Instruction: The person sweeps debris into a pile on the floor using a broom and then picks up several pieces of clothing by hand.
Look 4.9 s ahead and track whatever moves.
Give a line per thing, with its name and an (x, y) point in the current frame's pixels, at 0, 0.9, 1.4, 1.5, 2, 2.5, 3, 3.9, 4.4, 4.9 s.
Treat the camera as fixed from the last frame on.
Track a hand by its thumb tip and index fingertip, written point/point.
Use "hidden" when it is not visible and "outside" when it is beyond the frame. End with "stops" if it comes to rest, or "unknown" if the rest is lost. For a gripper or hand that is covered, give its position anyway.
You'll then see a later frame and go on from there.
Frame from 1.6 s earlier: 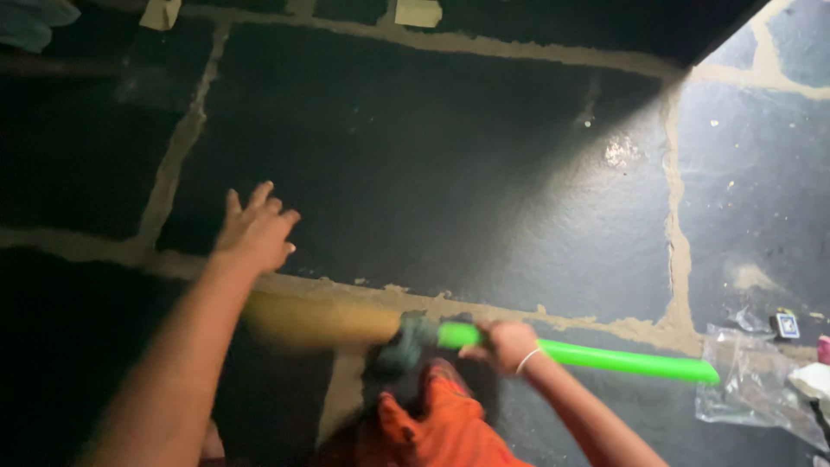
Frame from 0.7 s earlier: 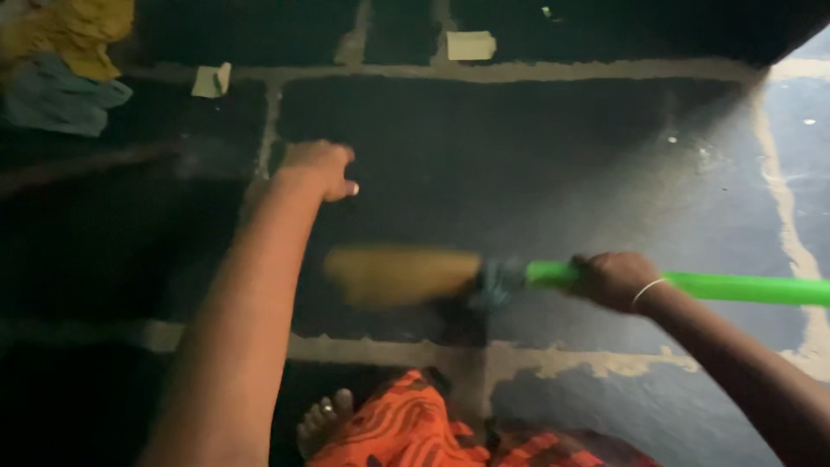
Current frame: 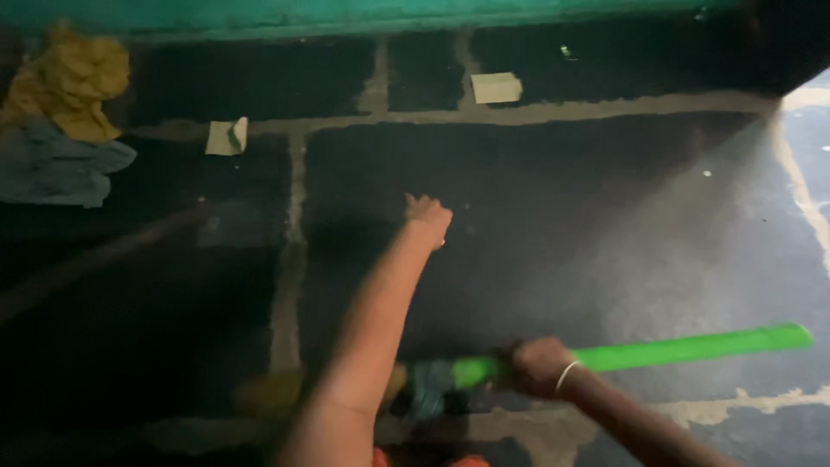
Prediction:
grass broom with green handle: (473, 372) (395, 310) (348, 239) (336, 246) (298, 227) (421, 179) (274, 175) (441, 160) (348, 202) (523, 177)
curled cardboard scrap: (227, 136) (227, 136) (227, 136) (227, 136) (227, 136) (398, 36) (482, 39) (614, 43) stops
left hand: (440, 244)/(440, 219) (395, 229)/(387, 195) (359, 309)/(329, 246) (358, 314)/(329, 263) (367, 319)/(337, 251) (359, 315)/(329, 246) (379, 322)/(348, 255) (360, 309)/(331, 240) stops
right hand: (494, 389)/(503, 359) (425, 315)/(431, 306) (358, 248)/(382, 254) (355, 250)/(371, 247) (308, 238)/(334, 247) (415, 209)/(423, 200) (283, 185)/(294, 193) (440, 172)/(447, 184) (361, 214)/(377, 230) (519, 185)/(515, 201)

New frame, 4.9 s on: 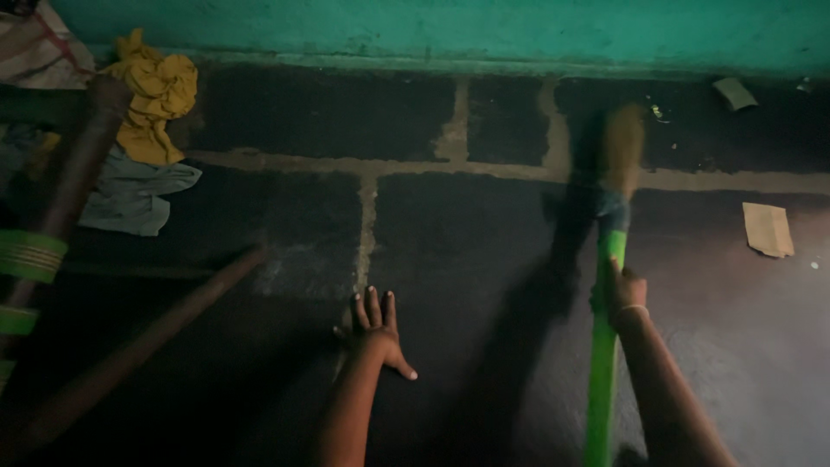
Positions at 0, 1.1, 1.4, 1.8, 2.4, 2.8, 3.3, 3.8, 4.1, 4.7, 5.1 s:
grass broom with green handle: (613, 245) (567, 359) (498, 415) (501, 245) (567, 194) (509, 319) (460, 258) (467, 256) stops
yellow garment: (156, 93) (156, 93) (156, 93) (156, 93) (156, 93) (156, 93) (156, 93) (156, 93) (156, 93) (149, 107) (278, 42)
grey garment: (136, 192) (136, 192) (136, 192) (136, 192) (136, 192) (136, 192) (136, 192) (136, 192) (136, 192) (112, 164) (194, 41)
left hand: (413, 377)/(386, 292) (331, 304)/(329, 306) (309, 388)/(281, 410) (301, 399)/(273, 396) (362, 281)/(325, 268) (366, 229)/(350, 224) (356, 165)/(346, 155) (272, 210)/(268, 211) (237, 199)/(216, 185) (191, 183)/(185, 189) (377, 87)/(377, 81)
right hand: (608, 256)/(598, 270) (523, 378)/(528, 360) (510, 372)/(515, 355) (528, 265)/(539, 260) (587, 221)/(598, 214) (534, 325)/(523, 304) (501, 270)/(518, 265) (476, 223)/(478, 216) (456, 193)/(481, 180) stops

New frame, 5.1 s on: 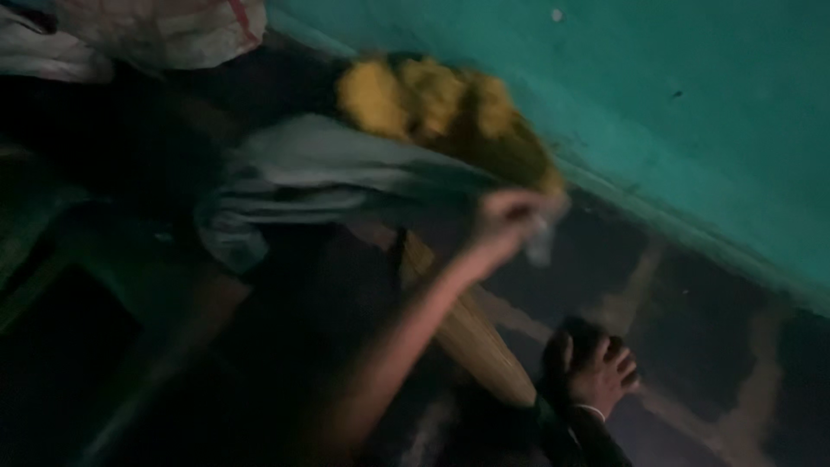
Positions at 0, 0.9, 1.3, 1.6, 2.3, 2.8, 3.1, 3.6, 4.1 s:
yellow garment: (447, 110) (584, 235) stops
grey garment: (337, 175) (437, 238) (431, 243) (410, 240) (413, 241) (455, 262) (445, 256) (452, 256) (456, 246)
left hand: (548, 217)/(550, 199) (416, 160)/(414, 159) (398, 168)/(393, 165) (367, 165)/(366, 176) (365, 212)/(366, 211) (413, 174)/(423, 174) (425, 186)/(414, 133) (458, 305)/(448, 219) (454, 241)/(450, 206)
right hand: (569, 338)/(609, 338) (553, 354)/(583, 350) (553, 338)/(589, 336) (554, 339)/(590, 338) (554, 339)/(588, 337) (555, 341)/(587, 337) (555, 342)/(588, 340) (554, 339)/(587, 334) (559, 338)/(597, 335)

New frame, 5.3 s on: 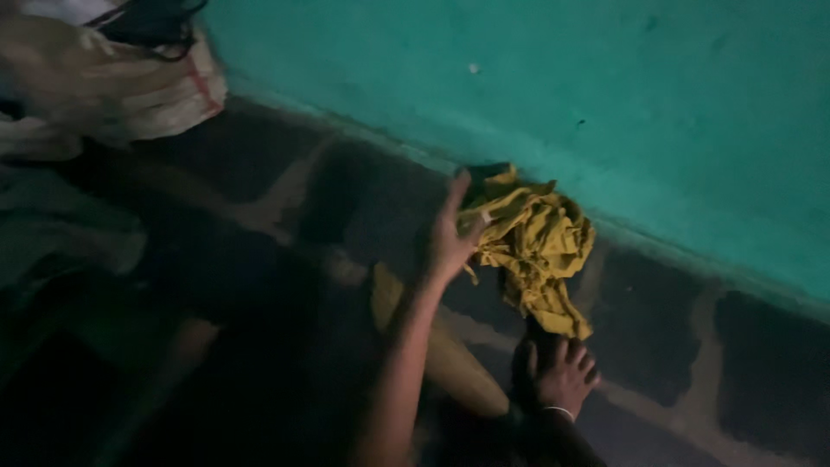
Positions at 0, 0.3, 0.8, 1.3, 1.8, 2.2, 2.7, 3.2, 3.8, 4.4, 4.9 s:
grass broom with green handle: (499, 409) (499, 409) (499, 409) (499, 409) (499, 409) outside outside outside (356, 402) (212, 356) (309, 297)
yellow garment: (534, 241) (533, 236) (558, 230) (584, 264) (468, 239) (360, 413) outside outside stops
left hand: (486, 217)/(460, 173) (538, 306)/(531, 243) (548, 251)/(542, 234) (533, 274)/(527, 244) (405, 302)/(410, 262) outside outside (408, 458)/(397, 399) outside/(397, 394) outside/(417, 404) outside/(407, 400)
right hand: (534, 345)/(568, 338) (533, 349)/(563, 341) (536, 349)/(567, 343) (556, 365)/(573, 338) (525, 345)/(551, 323) (557, 431)/(565, 399) (592, 397)/(597, 384) (509, 428)/(527, 423) (422, 341)/(429, 329) (283, 341)/(295, 334) (377, 284)/(386, 277)

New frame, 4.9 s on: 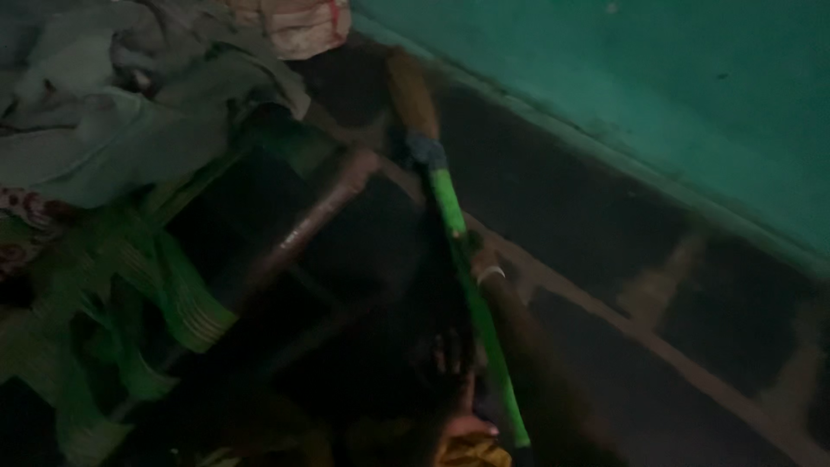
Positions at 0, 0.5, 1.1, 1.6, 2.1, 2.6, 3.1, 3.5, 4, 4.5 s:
grass broom with green handle: (446, 197) (459, 302) (534, 331) (479, 326) (553, 326) (582, 336) (462, 295) (474, 278) (710, 440) outside
left hand: (499, 428)/(478, 346) (500, 397)/(475, 335) (495, 333)/(456, 322) (489, 328)/(495, 349) (532, 344)/(515, 362) (558, 360)/(530, 334) (462, 312)/(440, 317) (465, 298)/(445, 291) (636, 444)/(606, 394) (615, 425)/(601, 393)
right hand: (462, 237)/(469, 234) (471, 362)/(476, 364) (537, 375)/(535, 386) (623, 389)/(674, 360) (613, 401)/(673, 364) (616, 406)/(678, 366) (607, 399)/(666, 362) (607, 400)/(670, 361) (629, 394)/(671, 375) (707, 446)/(697, 443)

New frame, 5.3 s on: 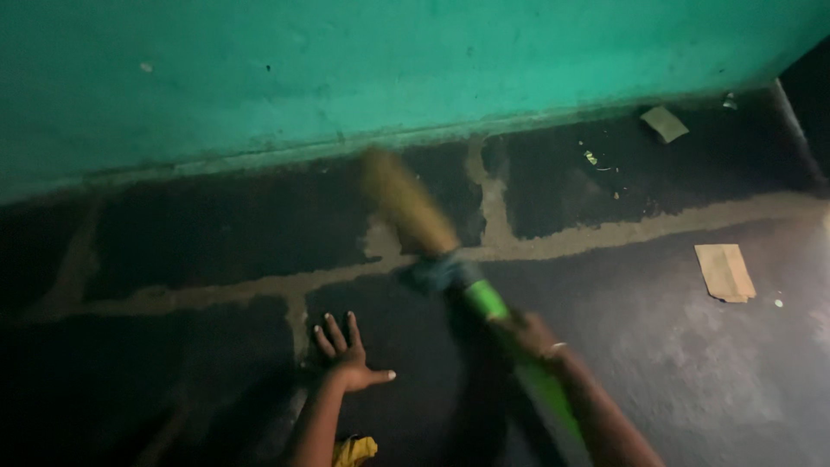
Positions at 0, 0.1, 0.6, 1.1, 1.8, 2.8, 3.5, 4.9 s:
grass broom with green handle: (486, 301) (541, 281) (399, 324) (578, 288) (444, 325) (580, 341) (571, 334) (627, 245)
tiny shiny wrapper: (590, 157) (590, 157) (590, 157) (656, 176) (767, 156) stops
left hand: (393, 378)/(347, 314) (394, 377)/(345, 313) (397, 373)/(353, 319) (394, 378)/(348, 313) (334, 399)/(322, 366) (428, 260)/(416, 220) (459, 267)/(460, 223) (498, 324)/(487, 238)
right hand: (497, 319)/(500, 314) (546, 298)/(545, 298) (404, 341)/(412, 322) (563, 307)/(560, 307) (466, 335)/(468, 322) (581, 355)/(596, 342) (573, 348)/(580, 346) (620, 251)/(619, 253)

